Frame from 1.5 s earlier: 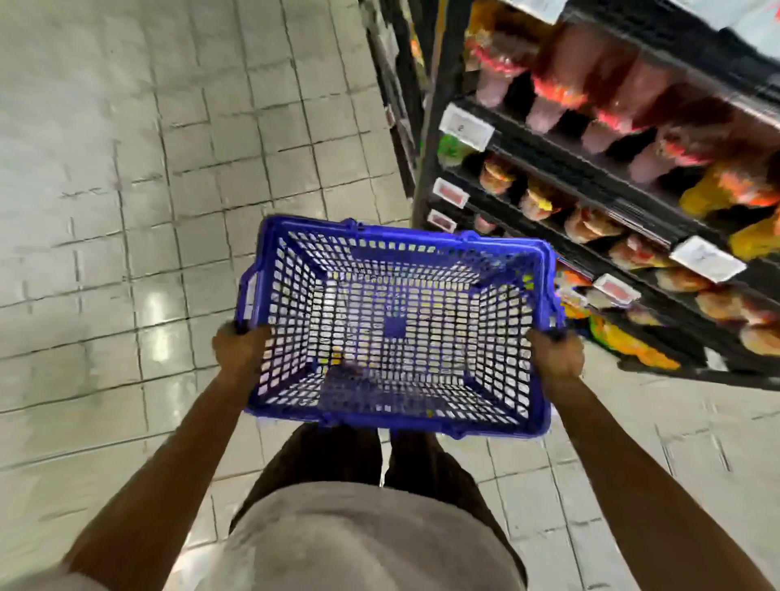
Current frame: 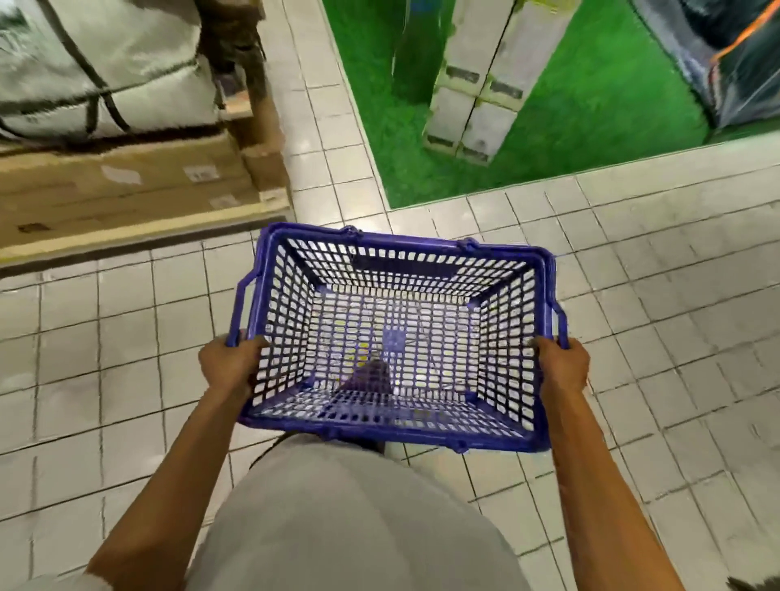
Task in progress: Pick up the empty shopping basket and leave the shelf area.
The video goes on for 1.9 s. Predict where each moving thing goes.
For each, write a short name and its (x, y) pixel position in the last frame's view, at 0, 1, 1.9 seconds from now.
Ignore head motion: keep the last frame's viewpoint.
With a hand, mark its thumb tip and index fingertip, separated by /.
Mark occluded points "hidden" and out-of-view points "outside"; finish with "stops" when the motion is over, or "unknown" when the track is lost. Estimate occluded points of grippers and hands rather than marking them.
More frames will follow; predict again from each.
blue plastic shopping basket: (396, 339) (415, 61) (384, 129)
left hand: (267, 340)/(257, 335) (330, 80)/(319, 80) (322, 135)/(327, 147)
right hand: (531, 339)/(540, 343) (501, 43)/(507, 47) (436, 120)/(439, 116)

